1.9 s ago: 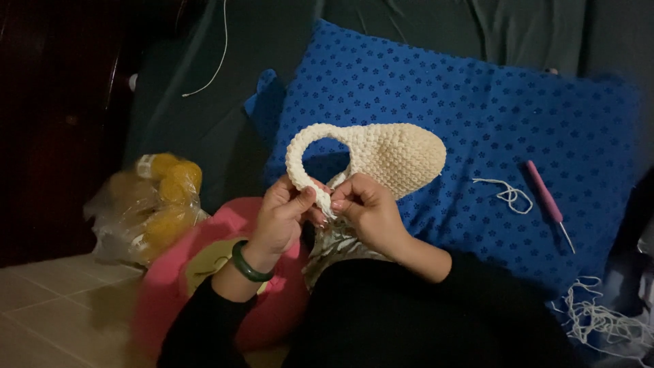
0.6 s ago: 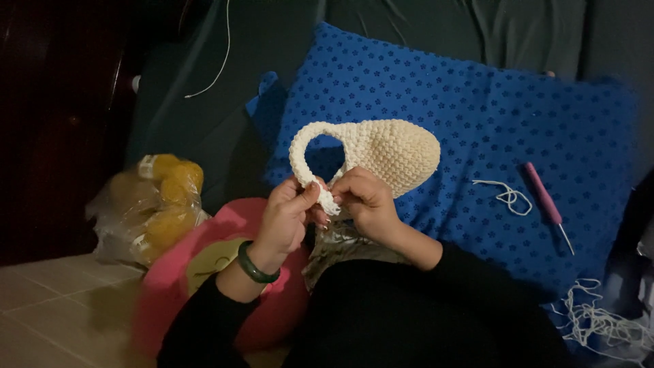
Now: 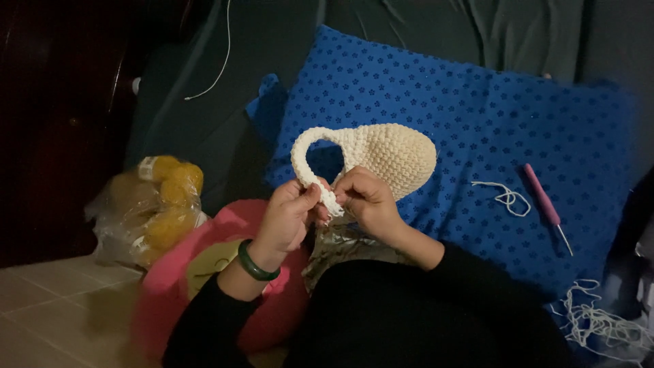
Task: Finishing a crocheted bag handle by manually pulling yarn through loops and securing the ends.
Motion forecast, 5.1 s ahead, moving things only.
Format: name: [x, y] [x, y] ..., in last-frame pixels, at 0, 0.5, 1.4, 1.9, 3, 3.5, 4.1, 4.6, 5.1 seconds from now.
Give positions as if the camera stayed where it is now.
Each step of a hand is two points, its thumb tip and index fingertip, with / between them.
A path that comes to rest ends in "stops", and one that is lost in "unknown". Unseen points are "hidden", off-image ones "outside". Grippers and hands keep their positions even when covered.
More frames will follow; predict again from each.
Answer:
cream crocheted bag with loop handle: [370, 162] [370, 161] [376, 165] [377, 163] [384, 160] [365, 173] [383, 181] [384, 175] [381, 175]
left hand: [320, 181]/[328, 188] [325, 185]/[331, 188] [325, 194]/[336, 198] [331, 197]/[342, 189] [342, 204]/[336, 198] [357, 219]/[344, 205] [341, 217]/[346, 196] [351, 211]/[345, 187] [343, 205]/[339, 195]
right hand: [334, 194]/[336, 196] [336, 198]/[340, 200] [345, 203]/[348, 193] [343, 201]/[346, 202] [345, 188]/[345, 197] [375, 180]/[372, 192] [459, 189]/[458, 226] [347, 216]/[349, 207] [356, 265]/[362, 263]

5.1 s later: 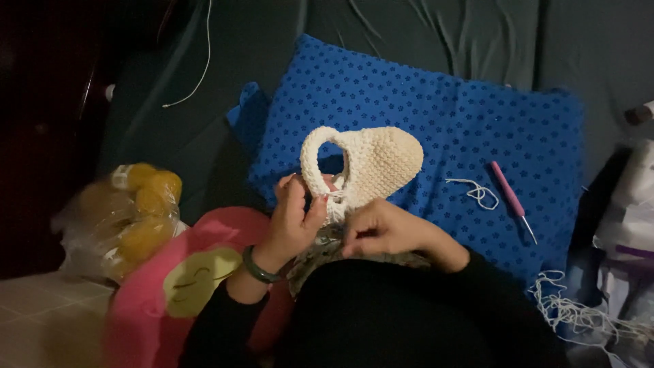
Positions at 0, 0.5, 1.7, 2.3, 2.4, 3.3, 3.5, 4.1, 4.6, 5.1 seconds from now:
cream crocheted bag with loop handle: [363, 170] [364, 166] [359, 174] [376, 162] [380, 161] [403, 151] [400, 151] [396, 138] [401, 113] [399, 130]
left hand: [327, 199]/[323, 190] [330, 212]/[317, 190] [322, 219]/[319, 205] [321, 195]/[328, 195] [315, 172]/[323, 164] [388, 118]/[402, 109] [392, 106]/[408, 72] [396, 73]/[406, 48] [387, 86]/[413, 35] [387, 134]/[419, 61]
right hand: [341, 256]/[346, 255] [335, 194]/[335, 203] [320, 233]/[328, 200] [376, 187]/[364, 183] [388, 184]/[386, 185] [417, 147]/[418, 146] [423, 136]/[443, 136] [426, 97]/[427, 86] [570, 108]/[552, 105] [612, 159]/[588, 109]

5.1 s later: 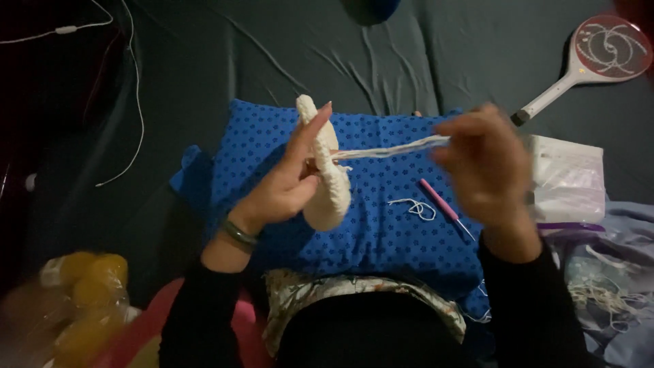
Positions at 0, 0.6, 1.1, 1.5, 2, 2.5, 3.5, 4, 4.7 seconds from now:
cream crocheted bag with loop handle: [327, 172] [344, 180] [340, 180] [303, 167] [292, 195] [304, 214] [313, 198] [304, 202] [300, 206]
left hand: [319, 177]/[327, 115] [344, 164]/[348, 129] [345, 171]/[335, 131] [276, 199]/[275, 182] [256, 222]/[270, 207] [257, 221]/[266, 224] [286, 218]/[293, 214] [264, 228]/[269, 219] [257, 245]/[259, 234]
right hand: [476, 167]/[452, 134] [345, 193]/[341, 177] [331, 193]/[336, 185] [286, 219]/[294, 192] [340, 166]/[335, 162] [385, 134]/[381, 138] [396, 171]/[387, 163] [305, 250]/[298, 251] [308, 236]/[293, 240]

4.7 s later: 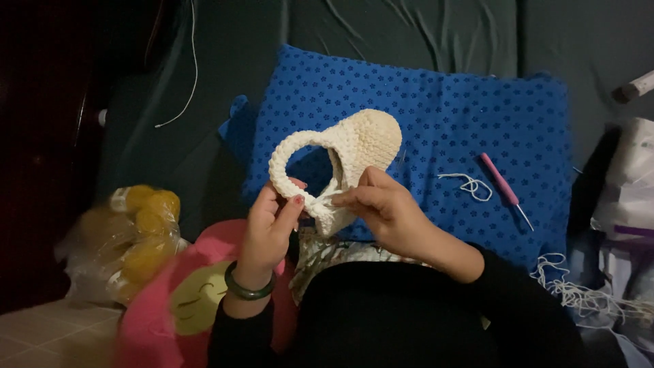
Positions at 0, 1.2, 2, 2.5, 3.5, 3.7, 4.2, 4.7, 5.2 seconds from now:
cream crocheted bag with loop handle: [345, 166] [357, 170] [356, 164] [358, 165] [360, 170] [360, 170] [363, 169] [359, 165] [356, 162]
left hand: [297, 199]/[300, 189] [310, 203]/[311, 193] [317, 198]/[315, 194] [312, 193]/[311, 190] [325, 200]/[319, 190] [324, 200]/[319, 190] [330, 199]/[322, 189] [321, 191]/[319, 184] [318, 185]/[317, 177]
right hand: [350, 198]/[335, 199] [344, 217]/[338, 218] [340, 215]/[344, 220] [346, 220]/[341, 220] [358, 223]/[351, 216] [357, 225]/[350, 218] [355, 225]/[352, 224] [345, 218]/[348, 219] [340, 210]/[341, 212]

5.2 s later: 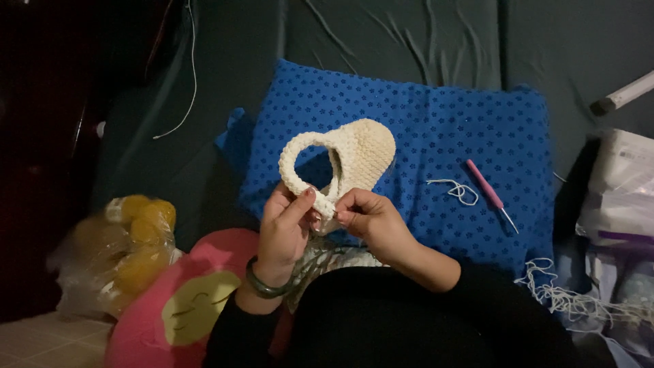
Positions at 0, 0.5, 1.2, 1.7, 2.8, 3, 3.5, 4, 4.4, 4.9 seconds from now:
cream crocheted bag with loop handle: [347, 168] [346, 169] [347, 168] [349, 170] [369, 163] [369, 167] [358, 174] [355, 181] [356, 184] [353, 160]
left hand: [312, 189]/[311, 182] [312, 191]/[309, 181] [317, 190]/[314, 183] [321, 195]/[319, 183] [363, 189]/[364, 177] [363, 191]/[370, 176] [357, 185]/[367, 170] [347, 193]/[358, 161] [347, 193]/[359, 165] [322, 162]/[331, 158]
right hand: [332, 214]/[333, 215] [335, 214]/[336, 215] [336, 207]/[335, 212] [334, 213]/[338, 209] [360, 196]/[355, 185] [361, 186]/[362, 194] [369, 153]/[368, 159] [388, 153]/[383, 169] [389, 158]/[389, 180] [339, 187]/[346, 173]

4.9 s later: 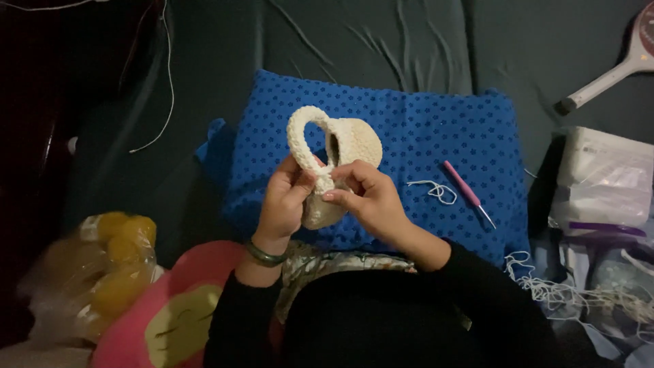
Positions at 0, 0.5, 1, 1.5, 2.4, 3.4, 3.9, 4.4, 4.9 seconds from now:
cream crocheted bag with loop handle: [337, 164] [329, 167] [328, 163] [329, 163] [333, 168] [335, 168] [339, 168] [336, 167] [328, 203]
left hand: [307, 167]/[316, 163] [292, 166]/[304, 166] [291, 167]/[302, 165] [301, 169]/[312, 164] [302, 166]/[313, 162] [305, 167]/[313, 161] [323, 170]/[316, 148] [304, 167]/[314, 162] [307, 180]/[307, 189]
right hand: [325, 191]/[331, 176] [332, 187]/[331, 188] [314, 192]/[321, 186] [334, 184]/[322, 177] [335, 181]/[332, 176] [340, 180]/[335, 175] [344, 182]/[343, 179] [352, 180]/[342, 174] [324, 177]/[345, 178]

